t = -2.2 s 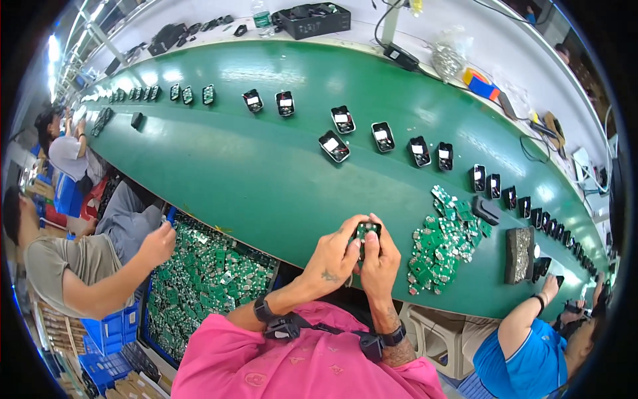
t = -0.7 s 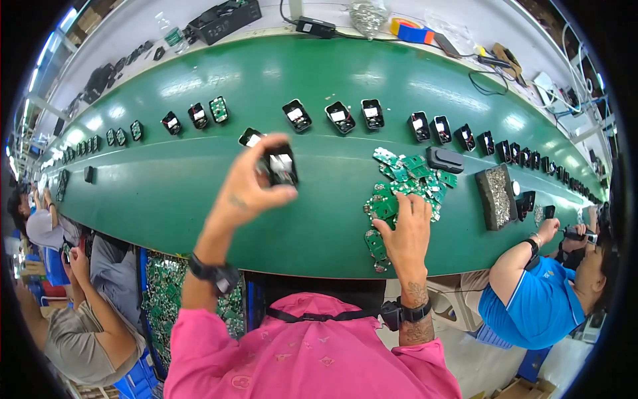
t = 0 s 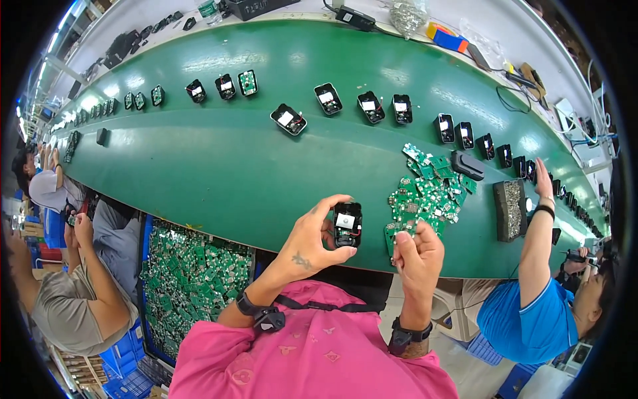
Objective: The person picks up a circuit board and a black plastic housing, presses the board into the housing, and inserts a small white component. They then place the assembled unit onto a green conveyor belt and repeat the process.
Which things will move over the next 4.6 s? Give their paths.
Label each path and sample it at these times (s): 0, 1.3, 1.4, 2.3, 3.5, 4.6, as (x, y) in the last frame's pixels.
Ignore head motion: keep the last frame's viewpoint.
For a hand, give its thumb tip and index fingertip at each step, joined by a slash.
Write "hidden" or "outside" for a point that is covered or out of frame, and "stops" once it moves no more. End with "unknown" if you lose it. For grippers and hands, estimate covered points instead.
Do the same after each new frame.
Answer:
green circuit board: (398, 239) (363, 245) (361, 248) (359, 233) (356, 230) (368, 231)
left hand: (353, 252)/(346, 201) (352, 260)/(357, 210) (353, 260)/(356, 208) (353, 246)/(357, 206) (343, 241)/(354, 202) (358, 250)/(364, 206)
right hand: (402, 229)/(394, 230) (370, 247)/(375, 255) (368, 249)/(372, 255) (369, 236)/(375, 224) (365, 239)/(368, 237) (377, 232)/(376, 233)

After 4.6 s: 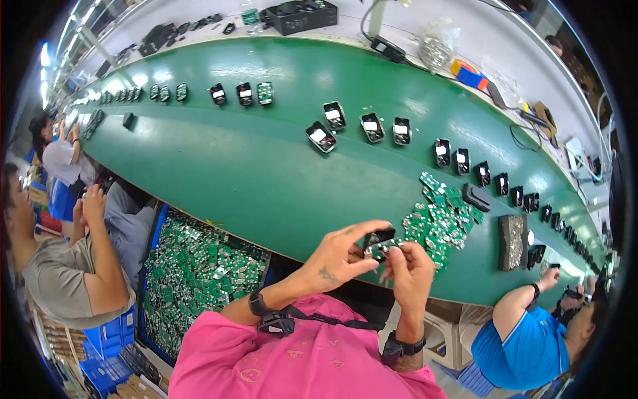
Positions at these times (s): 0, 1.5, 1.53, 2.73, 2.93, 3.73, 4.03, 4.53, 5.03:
black plastic housing: (379, 243) (406, 259) (406, 258) (404, 249) (400, 250) (402, 246) (381, 236) (271, 104) (301, 97)
green circuit board: (384, 248) (405, 256) (406, 255) (407, 250) (403, 249) (403, 243) (381, 232) (271, 103) (302, 96)
black plastic housing: (321, 137) (321, 137) (321, 137) (321, 137) (321, 137) (321, 137) (321, 137) (321, 137) (344, 164)
left hand: (375, 264)/(385, 224) (376, 264)/(397, 233) (377, 263)/(396, 232) (379, 256)/(390, 221) (379, 251)/(386, 225) (379, 240)/(386, 219) (367, 235)/(374, 215) (271, 105)/(274, 99) (309, 151)/(302, 127)
right hand: (392, 250)/(391, 251) (399, 253)/(403, 261) (399, 252)/(403, 260) (395, 250)/(398, 264) (392, 248)/(396, 262) (393, 241)/(395, 240) (381, 232)/(387, 210) (337, 193)/(355, 172) (330, 188)/(347, 173)

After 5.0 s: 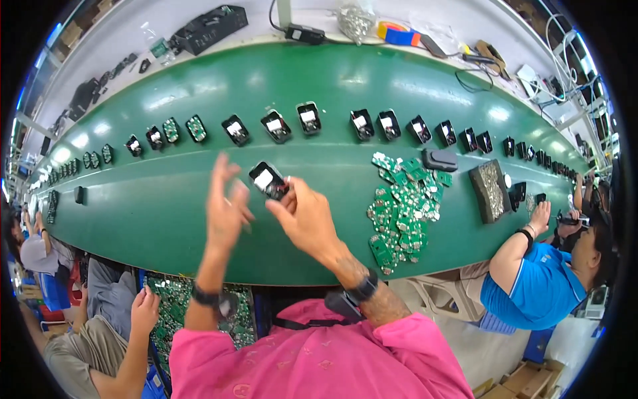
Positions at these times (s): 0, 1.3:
black plastic housing: (269, 182) (324, 266)
left hand: (232, 179)/(217, 155) (326, 275)/(324, 236)
right hand: (268, 209)/(279, 185) (371, 272)/(369, 285)

